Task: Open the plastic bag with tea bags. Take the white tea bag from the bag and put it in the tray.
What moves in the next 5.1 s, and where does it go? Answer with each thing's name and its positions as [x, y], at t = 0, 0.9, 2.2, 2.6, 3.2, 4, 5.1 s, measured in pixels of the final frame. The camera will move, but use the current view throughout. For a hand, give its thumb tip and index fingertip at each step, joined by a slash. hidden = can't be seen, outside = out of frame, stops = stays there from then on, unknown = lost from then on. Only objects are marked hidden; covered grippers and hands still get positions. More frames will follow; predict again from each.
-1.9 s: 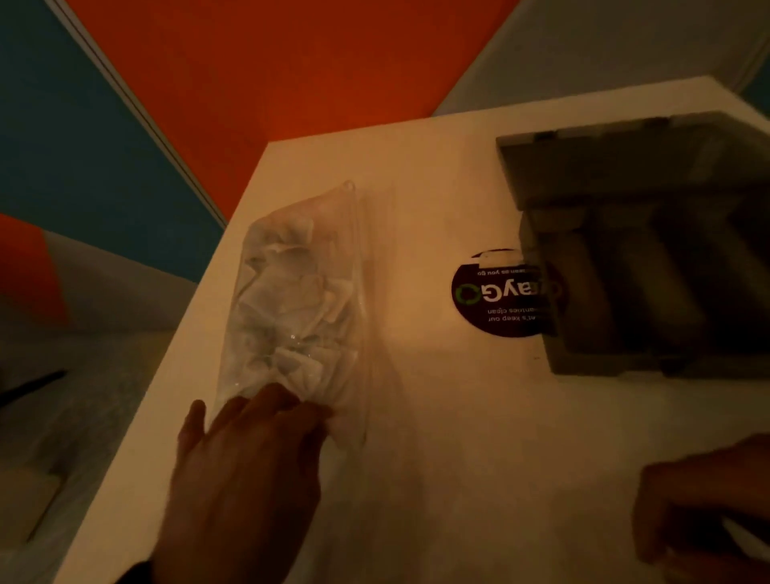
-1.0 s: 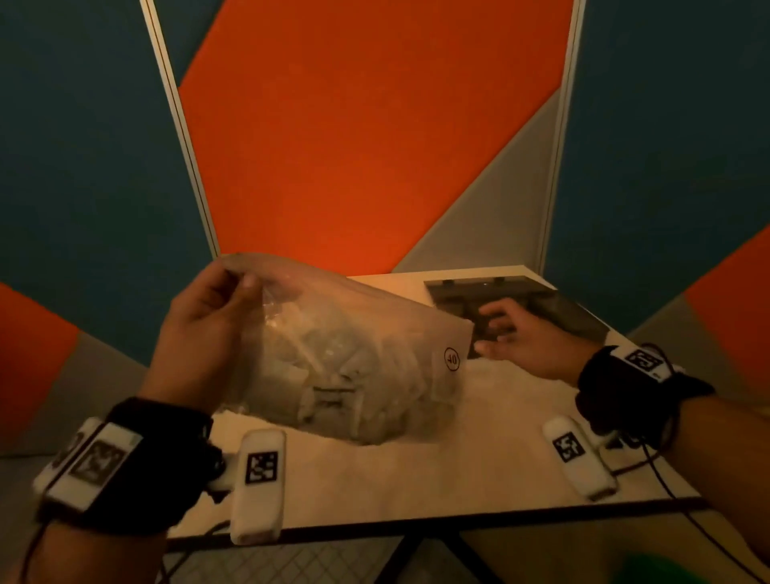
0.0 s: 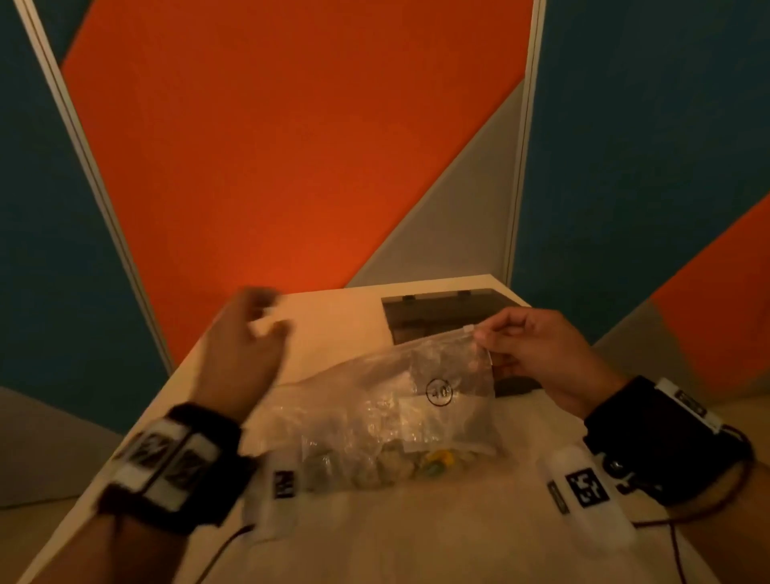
clear plastic zip bag of tea bags: [385, 415] [414, 422] [467, 440] [367, 383] [299, 371] [322, 404] [322, 404]
left hand: [287, 321]/[283, 300] [365, 357]/[368, 366] [418, 433]/[409, 406] [322, 428]/[300, 419] [304, 403]/[299, 413] [213, 206]/[213, 240] [323, 378]/[325, 371]
right hand: [479, 334]/[473, 334] [513, 355]/[507, 354] [508, 356]/[496, 355] [365, 300]/[375, 308] [305, 311]/[311, 315] [301, 416]/[287, 387] [340, 373]/[340, 382]

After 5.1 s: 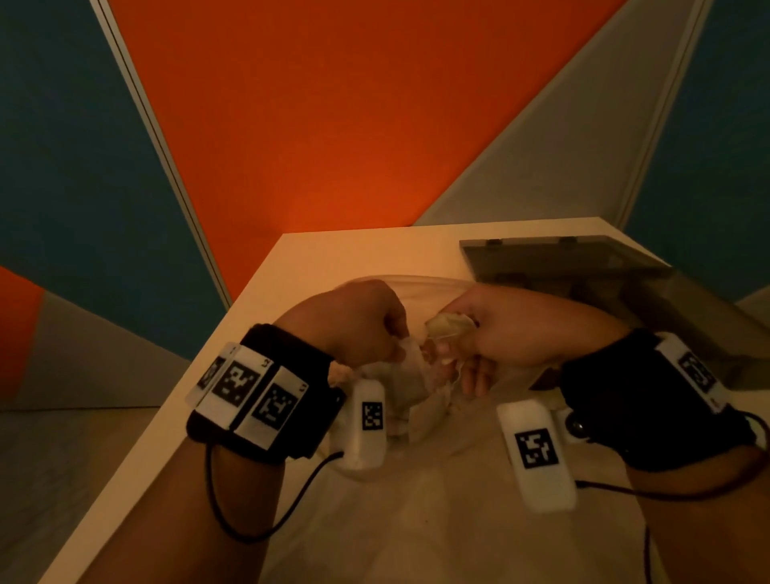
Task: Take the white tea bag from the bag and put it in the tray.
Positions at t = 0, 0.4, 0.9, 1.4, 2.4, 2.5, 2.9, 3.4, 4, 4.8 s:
pair of white tea bags: [411, 367] [396, 354] [390, 340] [422, 305] [466, 352] [474, 326] [462, 324] [495, 306] [521, 237] [506, 295]
left hand: [407, 350]/[408, 339] [411, 314]/[396, 326] [403, 300]/[388, 310] [409, 338]/[419, 293] [472, 321]/[462, 328] [479, 305]/[467, 311] [479, 291]/[456, 297] [499, 291]/[488, 270] [514, 342]/[488, 369] [458, 346]/[468, 360]
right hand: [433, 348]/[431, 360] [435, 345]/[436, 355] [442, 347]/[416, 310] [439, 309]/[444, 310] [511, 269]/[498, 233] [490, 285]/[474, 247] [467, 284]/[450, 252] [517, 283]/[497, 242] [538, 218]/[527, 204] [517, 284]/[514, 270]

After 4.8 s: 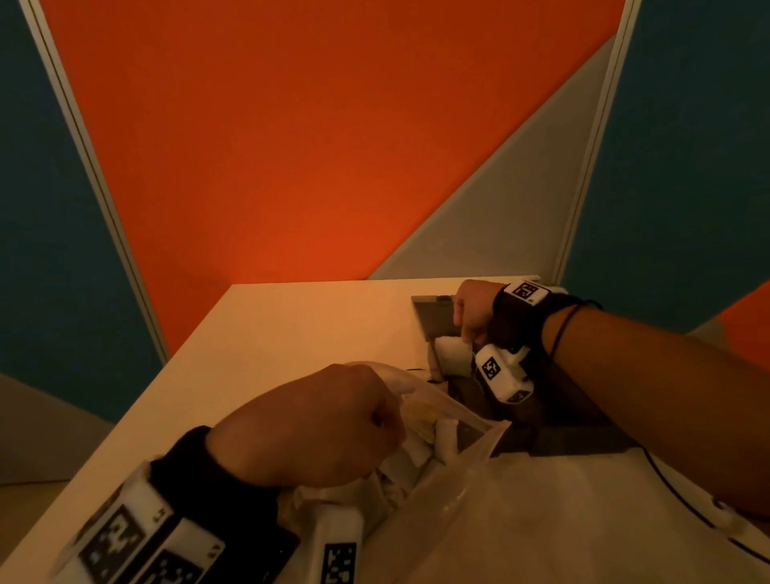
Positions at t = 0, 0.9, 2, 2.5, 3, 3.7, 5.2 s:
pair of white tea bags: [454, 355] [453, 385] stops
pair of white tea bags: hidden hidden [395, 394] [377, 416] [371, 403] [357, 385] [364, 401]
left hand: [399, 424]/[410, 438] [343, 413]/[381, 398] [388, 443]/[378, 367] [332, 408]/[333, 382] [367, 398]/[354, 394] [352, 351]/[351, 368] [380, 359]/[375, 377]
right hand: [464, 345]/[460, 330] [385, 470]/[374, 425] [383, 416]/[367, 404] [363, 392]/[358, 400] [388, 419]/[361, 376] [393, 402]/[374, 372] [409, 362]/[404, 366]

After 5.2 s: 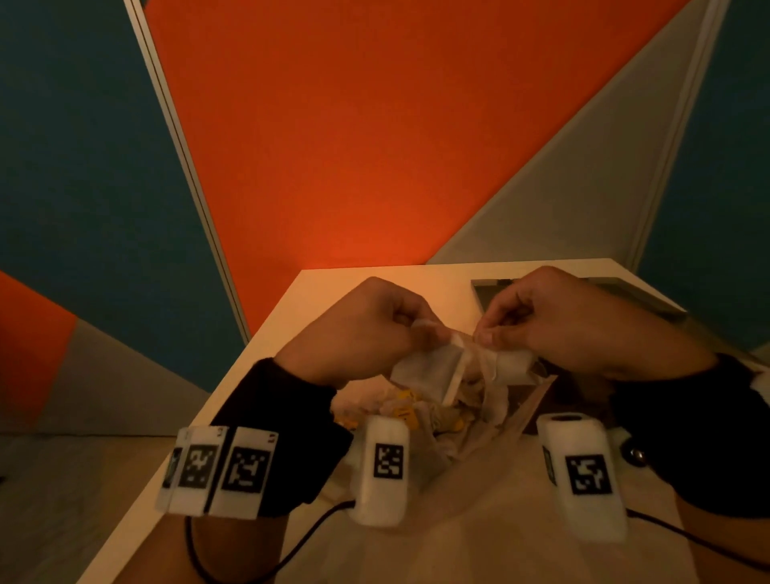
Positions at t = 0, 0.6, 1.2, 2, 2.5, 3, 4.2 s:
pair of white tea bags: [433, 367] [515, 353] [473, 364] [463, 346] [458, 349] [459, 338] [494, 321]
left hand: [448, 329]/[443, 346] [448, 307]/[442, 334] [473, 317]/[473, 340] [446, 316]/[449, 340] [441, 315]/[446, 340] [444, 309]/[442, 334] [465, 325]/[459, 337]
right hand: [475, 334]/[470, 338] [503, 321]/[490, 318] [456, 325]/[458, 304] [477, 305]/[479, 299] [478, 319]/[477, 325] [490, 262]/[477, 296] [505, 299]/[505, 297]

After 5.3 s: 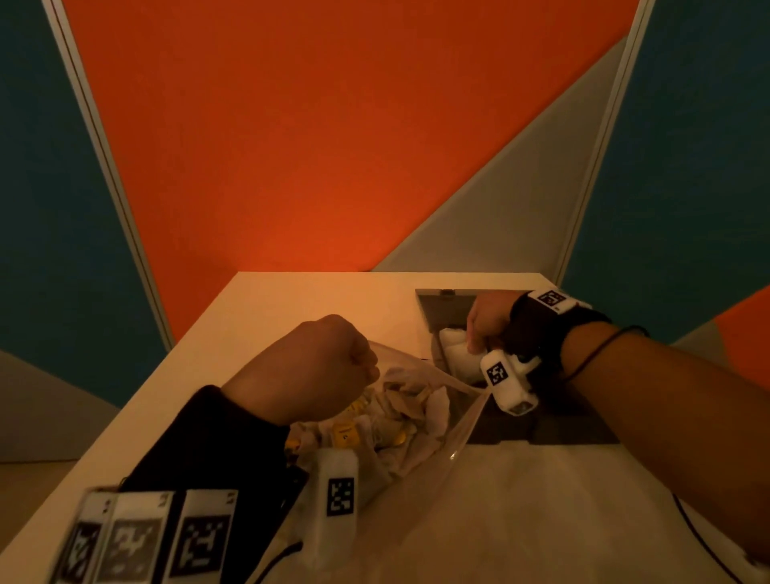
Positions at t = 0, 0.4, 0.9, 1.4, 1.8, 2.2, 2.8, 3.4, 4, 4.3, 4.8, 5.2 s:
pair of white tea bags: hidden hidden hidden hidden [389, 441] [378, 440] [382, 404] [368, 414] [362, 414] [393, 435] [384, 395] [379, 402]
left hand: [375, 361]/[378, 360] [363, 372]/[367, 373] [374, 417]/[371, 403] [375, 414]/[381, 394] [374, 403]/[376, 401] [378, 402]/[364, 419] [365, 393]/[360, 398] [355, 392]/[365, 389] [361, 376]/[354, 388] [353, 375]/[347, 382] [347, 379]/[349, 387] [360, 367]/[374, 383]
right hand: [476, 358]/[477, 348] [439, 310]/[437, 311] [420, 431]/[403, 428] [407, 414]/[402, 413] [380, 381]/[375, 367] [384, 375]/[382, 366] [397, 434]/[378, 421] [401, 451]/[394, 444] [399, 436]/[396, 448] [405, 408]/[381, 403] [409, 400]/[384, 386] [391, 402]/[371, 396]

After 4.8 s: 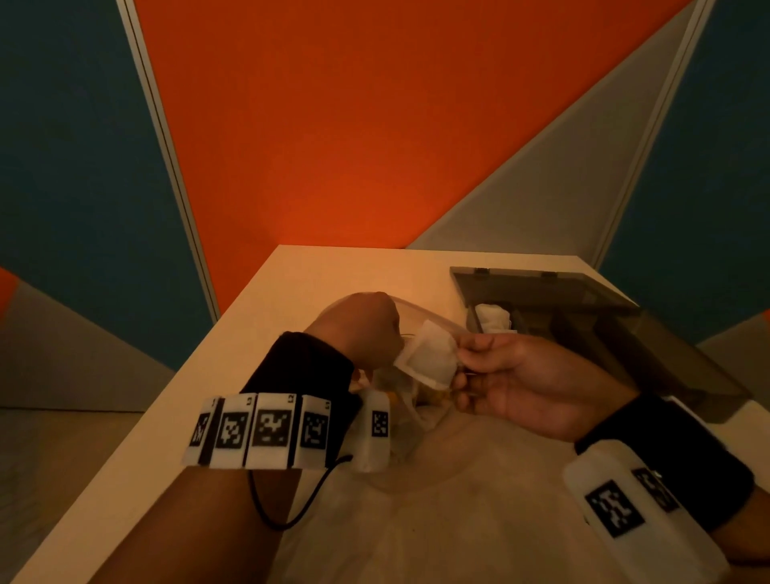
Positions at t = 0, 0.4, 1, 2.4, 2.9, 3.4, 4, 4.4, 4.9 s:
pair of white tea bags: [430, 354] [424, 361] [443, 352] [446, 384] [469, 417] [463, 404] [530, 291] [521, 313] [507, 347]
left hand: [394, 339]/[394, 348] [408, 328]/[421, 343] [405, 329]/[425, 334] [439, 371]/[448, 314] [460, 403]/[492, 330] [457, 395]/[482, 309] [463, 390]/[451, 383] [445, 373]/[434, 361] [438, 361]/[425, 355]
right hand: [453, 359]/[430, 346] [437, 360]/[416, 356] [449, 353]/[429, 332] [460, 316]/[440, 329] [473, 317]/[470, 319] [461, 389]/[450, 362] [535, 272]/[539, 276] [527, 293]/[529, 297] [513, 345]/[517, 343]

